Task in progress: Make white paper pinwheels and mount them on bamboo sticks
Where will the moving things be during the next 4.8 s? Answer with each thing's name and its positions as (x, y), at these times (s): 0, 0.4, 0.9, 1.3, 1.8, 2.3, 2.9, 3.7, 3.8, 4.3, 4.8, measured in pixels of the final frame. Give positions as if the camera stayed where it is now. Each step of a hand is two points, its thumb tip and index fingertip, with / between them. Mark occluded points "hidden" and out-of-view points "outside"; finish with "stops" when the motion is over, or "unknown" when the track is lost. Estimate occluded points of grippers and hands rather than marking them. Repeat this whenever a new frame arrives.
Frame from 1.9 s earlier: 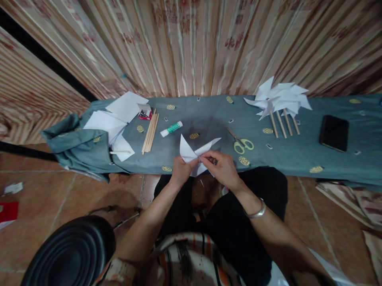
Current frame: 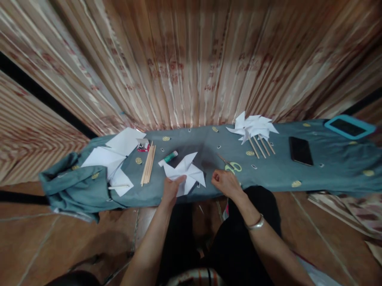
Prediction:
white paper pinwheel: (186, 172) (183, 174) (174, 181) (169, 172) (188, 147) (198, 153) (196, 156) stops
small metal thumbtack: hidden hidden hidden (182, 188) (194, 151) (205, 156) (203, 157) stops
left hand: (188, 175)/(184, 172) (185, 175)/(181, 174) (177, 180)/(175, 178) (172, 172)/(166, 165) (196, 149)/(188, 142) (206, 154)/(200, 147) (202, 156)/(198, 153) stops
right hand: (215, 178)/(213, 180) (213, 176)/(208, 180) (208, 180)/(204, 182) (185, 190)/(182, 190) (199, 154)/(195, 154) (207, 155)/(205, 157) (206, 155)/(204, 157) (205, 158)/(204, 159) stops

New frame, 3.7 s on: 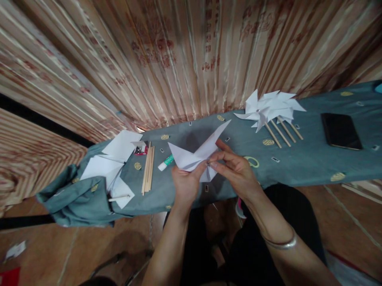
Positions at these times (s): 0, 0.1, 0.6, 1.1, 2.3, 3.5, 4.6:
white paper pinwheel: (201, 159) (201, 158) (201, 159) (200, 160) (187, 177) (190, 185) (189, 180)
small metal thumbtack: (208, 162) (208, 162) (208, 163) (207, 163) hidden (191, 184) hidden
left hand: (209, 160)/(203, 155) (209, 160)/(203, 155) (209, 161)/(203, 156) (207, 162)/(202, 157) (193, 179)/(193, 174) (192, 188)/(189, 176) (195, 180)/(189, 176)
right hand: (210, 163)/(209, 162) (210, 163)/(209, 162) (211, 162)/(211, 164) (210, 164)/(210, 164) (191, 179)/(192, 177) (197, 169)/(191, 172) (192, 180)/(191, 174)

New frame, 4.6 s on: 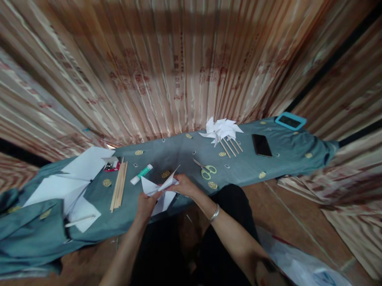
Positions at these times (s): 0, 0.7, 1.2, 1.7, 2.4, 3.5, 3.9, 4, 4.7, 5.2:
right hand: (164, 191)/(164, 186) (167, 194)/(166, 188) (166, 192)/(164, 187) (165, 194)/(164, 189) (166, 193)/(163, 189) (179, 175)/(178, 175) (203, 165)/(202, 165) (201, 166)/(200, 167) (165, 188)/(164, 185) (162, 194)/(162, 191)

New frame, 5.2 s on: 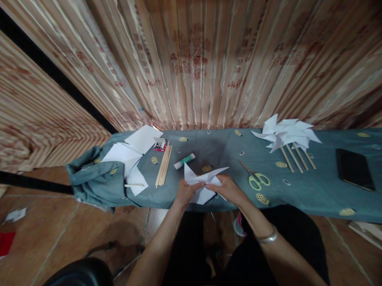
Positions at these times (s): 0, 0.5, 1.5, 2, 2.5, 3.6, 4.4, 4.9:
white paper pinwheel: (203, 183) (203, 182) (207, 177) (208, 177) (208, 178) (216, 183) (222, 187) (223, 185)
bamboo stick: hidden hidden hidden hidden (166, 165) (207, 195) (213, 205) (210, 207)
left hand: (207, 184)/(203, 178) (206, 182)/(202, 177) (180, 167)/(181, 163) (169, 160)/(170, 160) (170, 158)/(168, 158) (212, 192)/(209, 188) (219, 201)/(213, 203) (217, 199)/(209, 205)
right hand: (205, 187)/(202, 182) (205, 183)/(203, 180) (211, 179)/(209, 176) (211, 179)/(209, 176) (211, 179)/(209, 176) (221, 184)/(221, 179) (227, 186)/(228, 181) (229, 185)/(228, 181)

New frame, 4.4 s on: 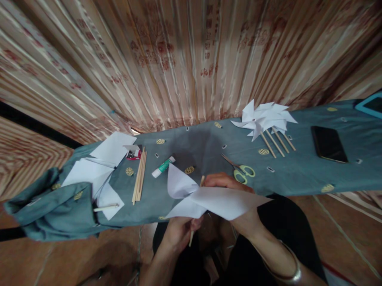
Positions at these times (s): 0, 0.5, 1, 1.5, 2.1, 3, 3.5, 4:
white paper pinwheel: (202, 195) (201, 194) (197, 179) (193, 181) stops
left hand: (200, 213)/(195, 214) (197, 211)/(191, 219) (193, 203)/(186, 219) (194, 206)/(194, 208) stops
right hand: (205, 195)/(205, 190) (205, 195)/(205, 190) (199, 181)/(198, 177) (194, 185)/(194, 183) stops

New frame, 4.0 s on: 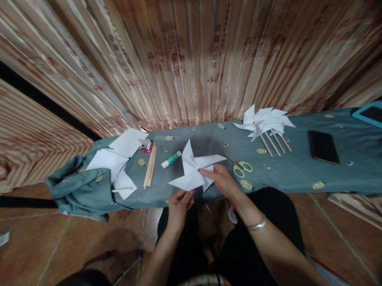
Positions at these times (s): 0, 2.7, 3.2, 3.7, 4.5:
white paper pinwheel: (196, 169) (194, 182) (194, 183) (192, 182) (182, 149)
bamboo stick: hidden (200, 220) (200, 217) (198, 217) (188, 179)
left hand: (196, 190)/(196, 194) (201, 203)/(202, 202) (199, 203)/(203, 203) (200, 203)/(201, 203) (190, 168)/(190, 168)
right hand: (199, 171)/(199, 170) (195, 187)/(197, 178) (194, 185)/(197, 177) unknown

